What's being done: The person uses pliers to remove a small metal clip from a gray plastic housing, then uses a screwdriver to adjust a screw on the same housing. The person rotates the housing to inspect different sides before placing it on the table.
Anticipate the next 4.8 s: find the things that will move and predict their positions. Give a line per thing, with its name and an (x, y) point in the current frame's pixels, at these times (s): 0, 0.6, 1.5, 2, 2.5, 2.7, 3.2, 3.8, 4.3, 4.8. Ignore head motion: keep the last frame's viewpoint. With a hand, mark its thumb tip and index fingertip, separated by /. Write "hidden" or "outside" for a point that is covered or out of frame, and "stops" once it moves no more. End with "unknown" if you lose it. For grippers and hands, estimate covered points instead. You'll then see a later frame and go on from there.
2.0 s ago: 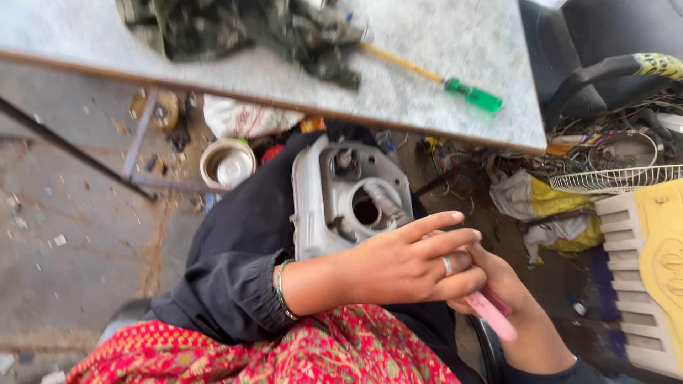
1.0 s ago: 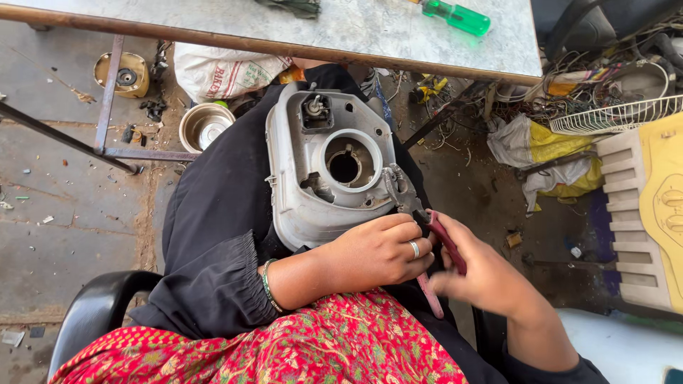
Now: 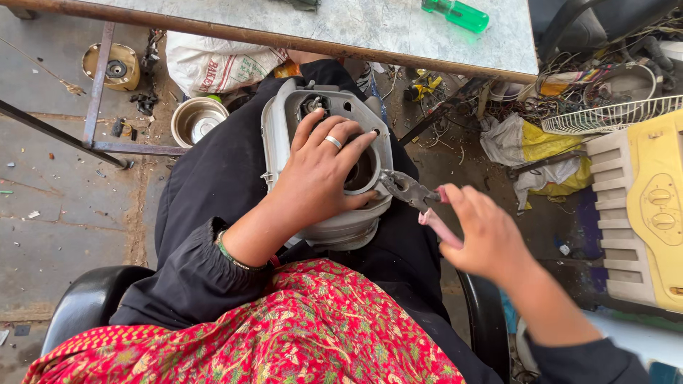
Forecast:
pink-handled pliers: (425, 203) (423, 192) (439, 183) (434, 175) (366, 131) (211, 8) outside outside stops
gray plastic housing: (326, 167) (320, 164) (323, 167) (319, 165) (307, 179) (323, 192) (333, 162) (320, 169) (327, 154) (318, 147)
long yellow screwdriver with green handle: (430, 4) (430, 4) (430, 4) (430, 4) (430, 4) (430, 4) (430, 4) (430, 4) (430, 4) outside
dark green patterned cloth: (301, 3) (301, 3) (301, 3) (301, 3) (301, 3) (301, 3) outside outside outside outside
left hand: (374, 196)/(372, 134) (368, 195)/(371, 140) (382, 185)/(387, 172) (390, 185)/(387, 175) (371, 147)/(372, 124) (198, 22)/(239, 28) outside (214, 30)/outside (373, 179)/(372, 136) (367, 126)/(363, 100)
right hand: (445, 238)/(445, 187) (427, 209)/(435, 174) (418, 223)/(423, 186) (416, 214)/(421, 180) (377, 230)/(388, 126) (371, 216)/(377, 127) (375, 178)/(387, 167) (380, 192)/(390, 183) (425, 139)/(429, 112) (456, 30)/(465, 9)

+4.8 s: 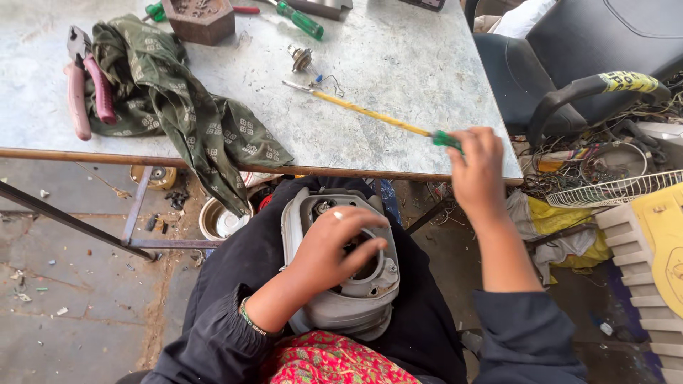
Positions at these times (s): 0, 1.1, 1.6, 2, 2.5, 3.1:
gray plastic housing: (341, 263) (334, 286) (334, 286) (334, 286) (334, 283) (336, 278)
long yellow screwdriver with green handle: (382, 117) (383, 265) (508, 287) (527, 303) (549, 293) (543, 302)
left hand: (383, 246)/(377, 224) (233, 236)/(237, 212) (321, 289)/(321, 284) (360, 303)/(364, 296) (377, 304)/(383, 274) (384, 300)/(388, 260)
right hand: (448, 152)/(453, 137) (490, 288)/(475, 268) (647, 287)/(651, 262) (620, 293)/(632, 268) (643, 304)/(647, 281) (612, 295)/(634, 276)

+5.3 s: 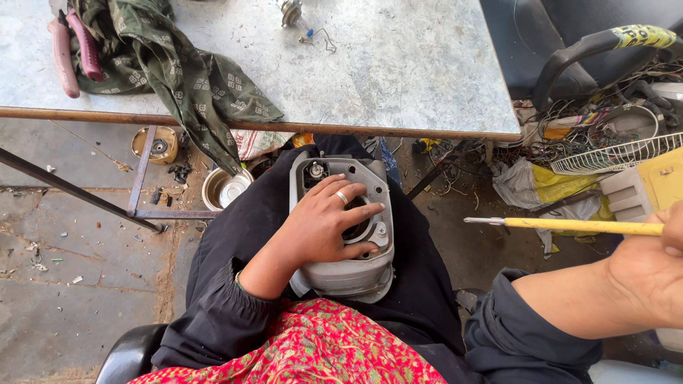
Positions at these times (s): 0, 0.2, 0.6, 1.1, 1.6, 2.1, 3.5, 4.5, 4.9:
gray plastic housing: (341, 226) (341, 226) (342, 240) (340, 236) (338, 236) (337, 237) (338, 237) (332, 236) (328, 237)
long yellow screwdriver with green handle: hidden (597, 227) (582, 223) (513, 190) (494, 186) (496, 194) (512, 202) (520, 176) (492, 188)
left hand: (374, 251)/(381, 205) (372, 247)/(381, 204) (385, 259)/(391, 218) (387, 258)/(392, 220) (383, 252)/(388, 233) (382, 253)/(389, 232) (383, 253)/(387, 234) (398, 244)/(403, 234) (398, 251)/(395, 239)

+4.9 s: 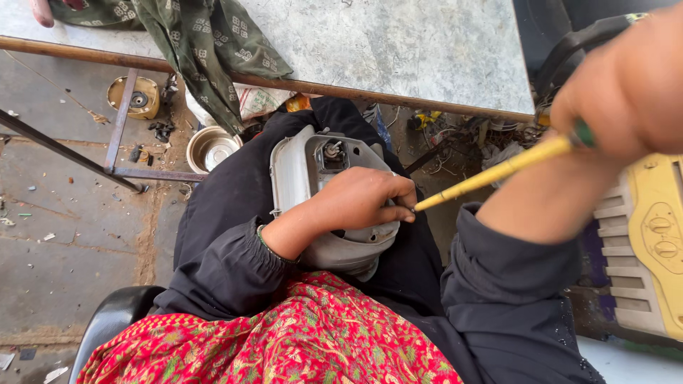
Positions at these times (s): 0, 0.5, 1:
long yellow screwdriver with green handle: (528, 158) (562, 154) (532, 170)
left hand: (409, 220)/(405, 208) (399, 241)/(383, 192) (394, 255)/(390, 217)
right hand: outside outside outside/(681, 154)

